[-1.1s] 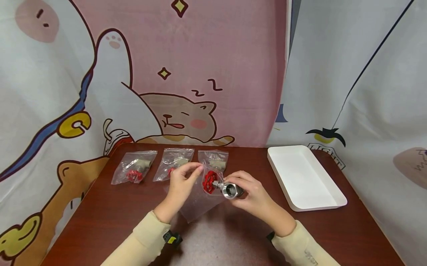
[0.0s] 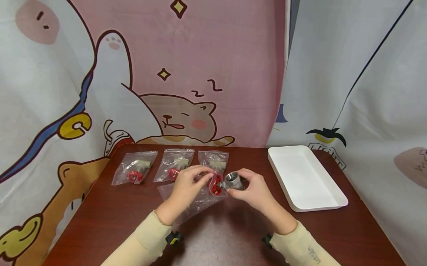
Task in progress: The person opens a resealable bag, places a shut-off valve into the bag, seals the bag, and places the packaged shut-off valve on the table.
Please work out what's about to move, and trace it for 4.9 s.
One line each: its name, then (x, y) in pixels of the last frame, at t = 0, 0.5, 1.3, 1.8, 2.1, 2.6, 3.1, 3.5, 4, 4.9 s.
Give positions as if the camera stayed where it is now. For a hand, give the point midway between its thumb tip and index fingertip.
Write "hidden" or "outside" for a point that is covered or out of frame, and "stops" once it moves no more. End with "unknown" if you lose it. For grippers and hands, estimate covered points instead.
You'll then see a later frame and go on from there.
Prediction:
metal shut-off valve with red handwheel: (225, 183) (220, 189) (217, 188) (215, 190) (215, 185) (216, 187) (216, 194) (217, 194) (218, 194) (212, 194)
clear resealable plastic bag: (193, 196) (196, 194) (199, 194) (199, 195) (199, 192) (200, 194) (207, 198) (209, 199) (210, 196) (211, 193)
right hand: (233, 185) (228, 191) (222, 187) (218, 186) (221, 181) (217, 182) (219, 187) (223, 190) (224, 194) (231, 192)

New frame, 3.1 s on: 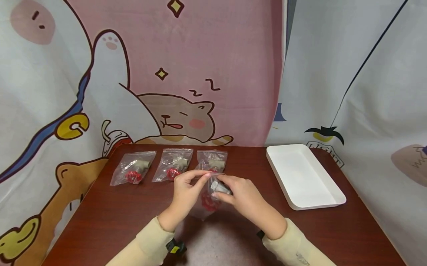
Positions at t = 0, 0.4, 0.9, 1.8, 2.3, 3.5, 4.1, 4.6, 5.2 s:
metal shut-off valve with red handwheel: (215, 193) (216, 193) (216, 193) (211, 193) (209, 200) stops
right hand: (218, 186) (222, 189) (222, 193) (229, 191) (230, 189) (230, 185) (220, 179) stops

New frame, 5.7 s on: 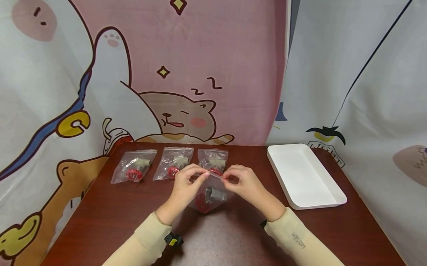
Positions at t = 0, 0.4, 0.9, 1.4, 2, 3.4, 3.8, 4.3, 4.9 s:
metal shut-off valve with red handwheel: (210, 197) (210, 197) (209, 197) (209, 197) (209, 197) (221, 198) (221, 197) (222, 195) (229, 193)
clear resealable plastic bag: (210, 194) (210, 193) (209, 192) (209, 192) (209, 192) (224, 193) (224, 193) (226, 192) (231, 188)
left hand: (214, 174) (212, 173) (207, 172) (207, 171) (208, 171) (235, 180) (234, 179) (225, 193) (231, 186)
right hand: (228, 180) (232, 182) (239, 185) (243, 186) (244, 186) (350, 188) (349, 190) stops

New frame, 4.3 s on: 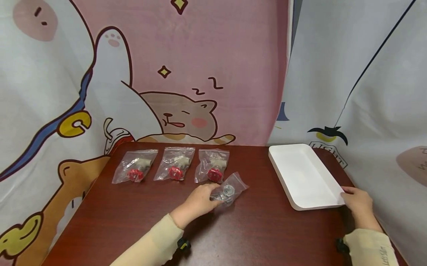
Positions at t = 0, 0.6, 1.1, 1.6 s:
metal shut-off valve with red handwheel: (223, 195) (230, 194) (247, 186) (252, 177)
clear resealable plastic bag: (227, 192) (232, 189) (247, 180) (252, 172)
left hand: (226, 193) (232, 187) (245, 179) (250, 172)

